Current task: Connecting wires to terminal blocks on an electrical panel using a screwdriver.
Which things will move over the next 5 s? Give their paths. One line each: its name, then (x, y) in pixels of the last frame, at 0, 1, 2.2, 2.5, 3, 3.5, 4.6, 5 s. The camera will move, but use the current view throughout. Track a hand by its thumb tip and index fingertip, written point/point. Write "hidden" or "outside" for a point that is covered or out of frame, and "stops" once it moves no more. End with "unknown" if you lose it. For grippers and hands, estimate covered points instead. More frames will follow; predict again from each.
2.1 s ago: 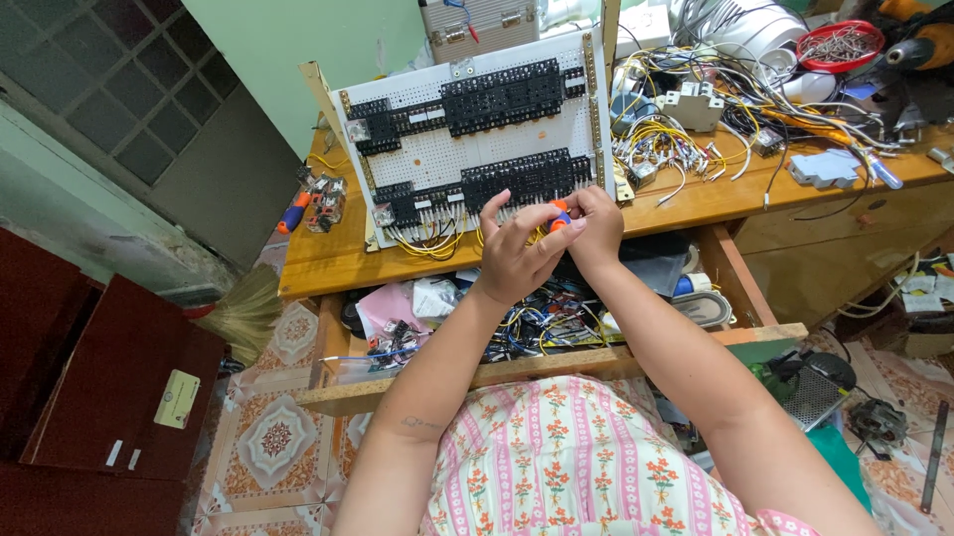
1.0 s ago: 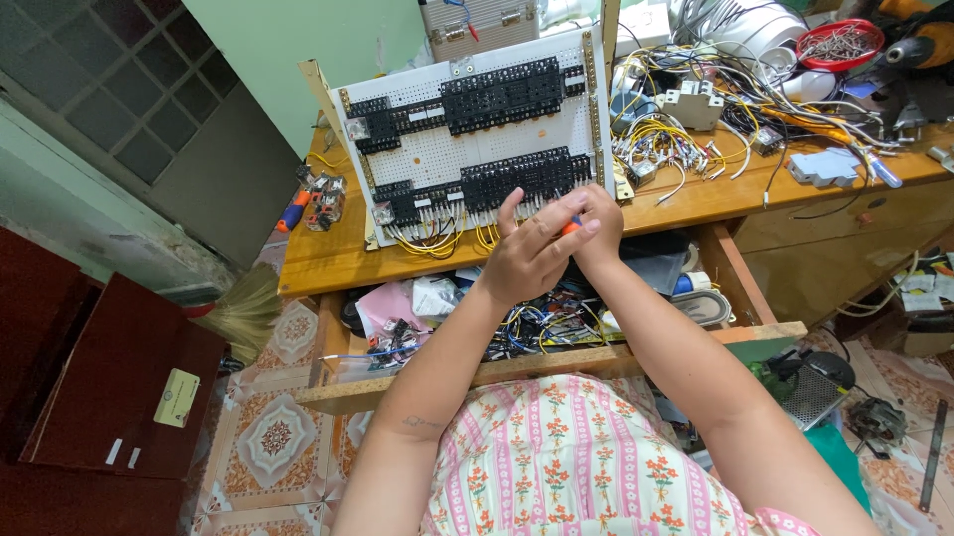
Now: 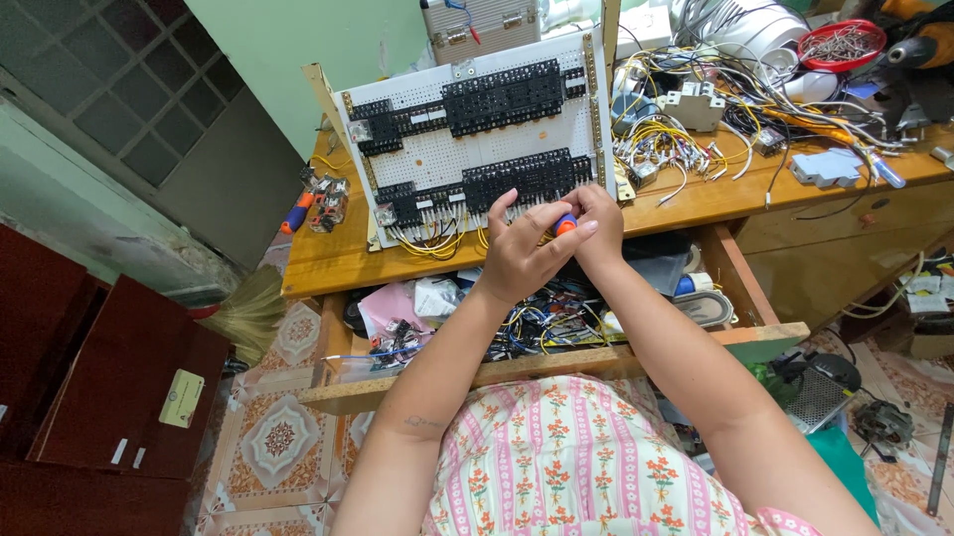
blue and orange screwdriver: (565, 222) (485, 188) (468, 208) (511, 237) (531, 223) hidden (530, 195) (557, 190)
thin black wire with white ferrules: hidden hidden (521, 285) (546, 221) (582, 216) (588, 214) (573, 226) (573, 222)
left hand: (575, 235)/(592, 229) (482, 193)/(464, 179) (462, 201)/(453, 179) (524, 220)/(541, 211) (557, 237)/(559, 237) (525, 218)/(548, 200) (535, 201)/(523, 189) (567, 200)/(557, 187)
right hand: (561, 209)/(564, 204) (556, 211)/(564, 210) (533, 283)/(524, 273) (557, 226)/(557, 206) (608, 172)/(613, 153) (599, 178)/(601, 168) (571, 203)/(572, 198) (576, 201)/(577, 197)

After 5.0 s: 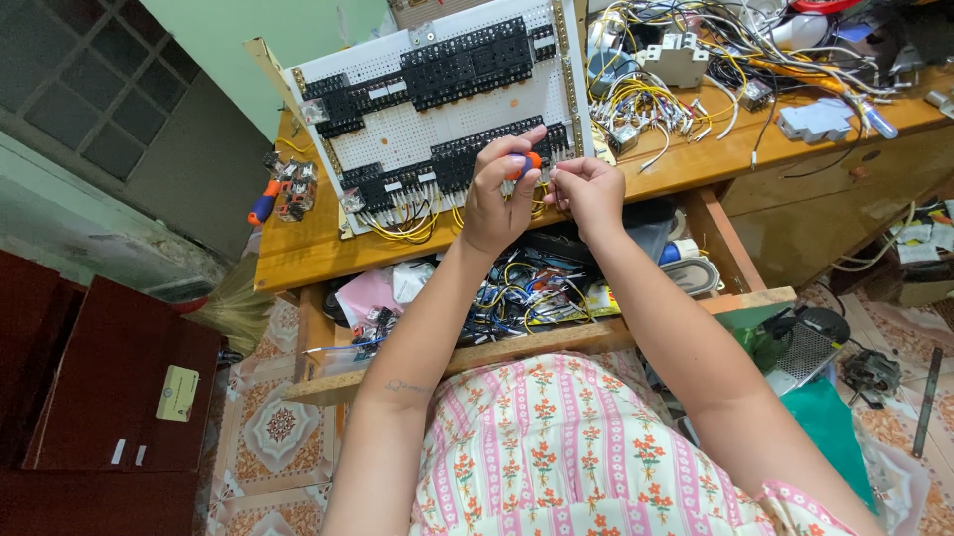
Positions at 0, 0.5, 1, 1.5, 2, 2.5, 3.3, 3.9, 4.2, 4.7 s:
blue and orange screwdriver: (523, 164) (557, 166) (544, 171) (532, 175) (521, 179) (475, 176) (484, 182) (491, 179) (512, 178) (530, 189)
left hand: (536, 175)/(522, 161) (561, 189)/(586, 171) (577, 184)/(578, 165) (568, 176)/(563, 166) (522, 205)/(511, 198) (471, 196)/(455, 191) (478, 199)/(463, 195) (493, 192)/(470, 188) (521, 192)/(497, 183) (545, 205)/(526, 195)

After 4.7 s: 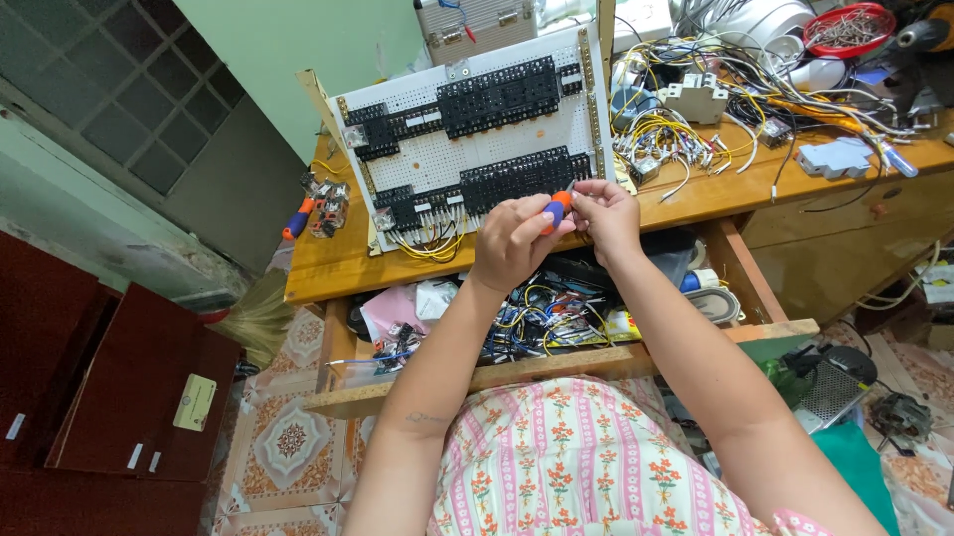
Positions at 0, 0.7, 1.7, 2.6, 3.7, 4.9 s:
blue and orange screwdriver: (556, 208) (577, 217) (577, 210) (573, 206) (565, 199) (569, 219)
left hand: (569, 225)/(552, 214) (587, 236)/(604, 227) (575, 231)/(595, 217) (583, 231)/(594, 217) (575, 233)/(589, 219) (574, 244)/(596, 232)
right hand: (573, 195)/(578, 187) (573, 190)/(576, 183) (571, 191)/(577, 184) (571, 194)/(575, 186) (570, 194)/(574, 185) (584, 251)/(580, 240)

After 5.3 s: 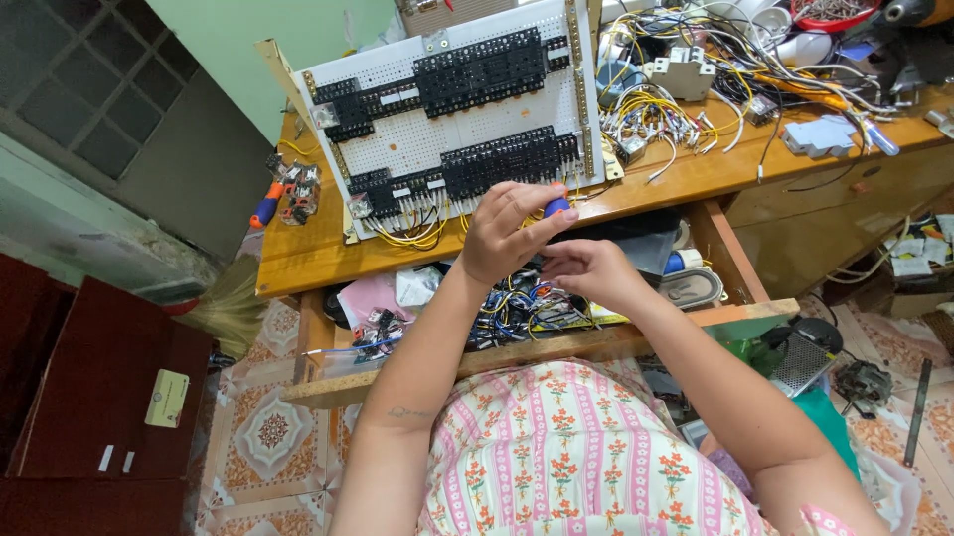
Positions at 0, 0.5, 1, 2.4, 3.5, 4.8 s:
blue and orange screwdriver: (558, 205) (564, 211) (554, 214) (499, 198) (522, 208) (523, 185)
left hand: (559, 230)/(580, 218) (561, 224)/(581, 213) (564, 220)/(562, 199) (512, 208)/(497, 187) (542, 238)/(547, 216) (530, 195)/(526, 146)
right hand: (554, 285)/(543, 250) (510, 256)/(512, 246) (498, 256)/(501, 248) (527, 197)/(524, 204) (530, 195)/(524, 201) (527, 208)/(524, 198)

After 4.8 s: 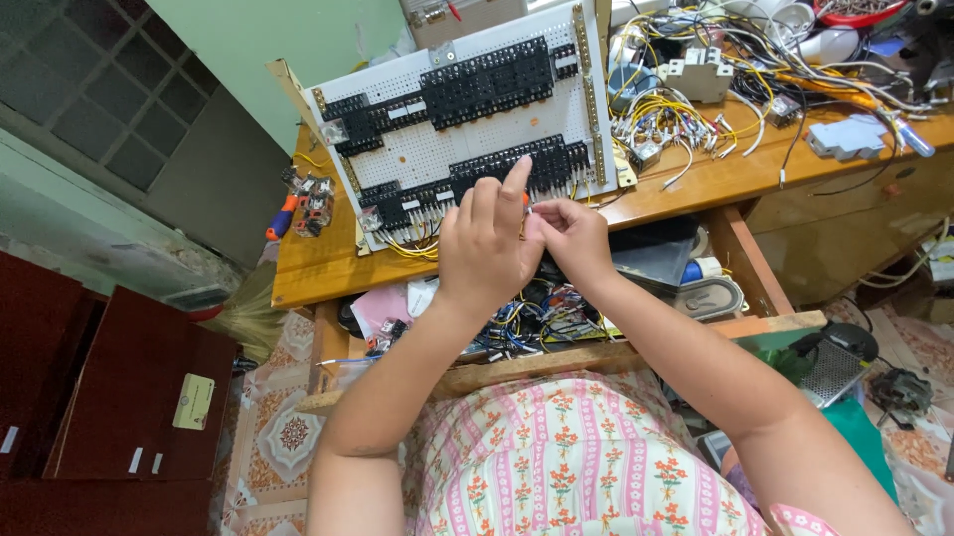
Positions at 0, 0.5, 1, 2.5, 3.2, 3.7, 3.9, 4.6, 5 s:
blue and orange screwdriver: (525, 203) (515, 210) (532, 212) (516, 216) (506, 218) (505, 217) (504, 218) (498, 223) (493, 222)
left hand: (533, 211)/(527, 163) (534, 231)/(535, 205) (564, 235)/(556, 208) (537, 242)/(540, 215) (520, 243)/(518, 225) (519, 239)/(516, 223) (520, 242)/(515, 225) (524, 215)/(522, 200) (520, 209)/(519, 204)

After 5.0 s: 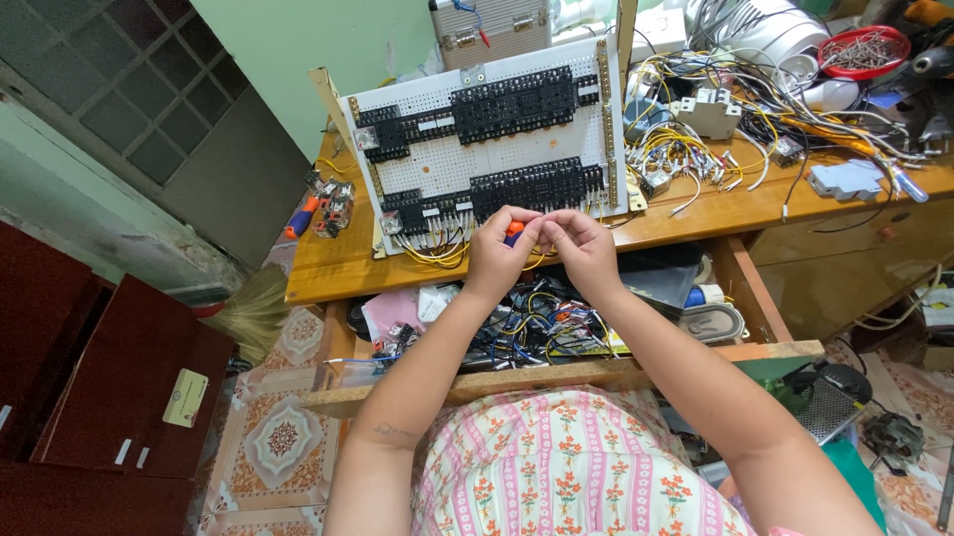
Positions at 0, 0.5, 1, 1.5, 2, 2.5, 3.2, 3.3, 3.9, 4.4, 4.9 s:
blue and orange screwdriver: (513, 232) (515, 233) (519, 236) (515, 234) (515, 231) (520, 226) (525, 226) (525, 228) (521, 230) (478, 224) (460, 220)
left hand: (539, 222)/(538, 217) (531, 227)/(533, 219) (546, 224)/(544, 219) (542, 227)/(534, 231) (541, 223)/(528, 231) (547, 221)/(535, 224) (553, 222)/(542, 226) (551, 223)/(541, 228) (545, 222)/(535, 228) (507, 209)/(498, 209) (483, 199)/(475, 202)
right hand: (548, 223)/(541, 218) (532, 250)/(535, 250) (547, 231)/(542, 235) (538, 239)/(543, 241) (542, 236)/(546, 236) (544, 240)/(547, 239) (547, 237)/(548, 241) (544, 235)/(546, 242) (541, 227)/(548, 233) stops

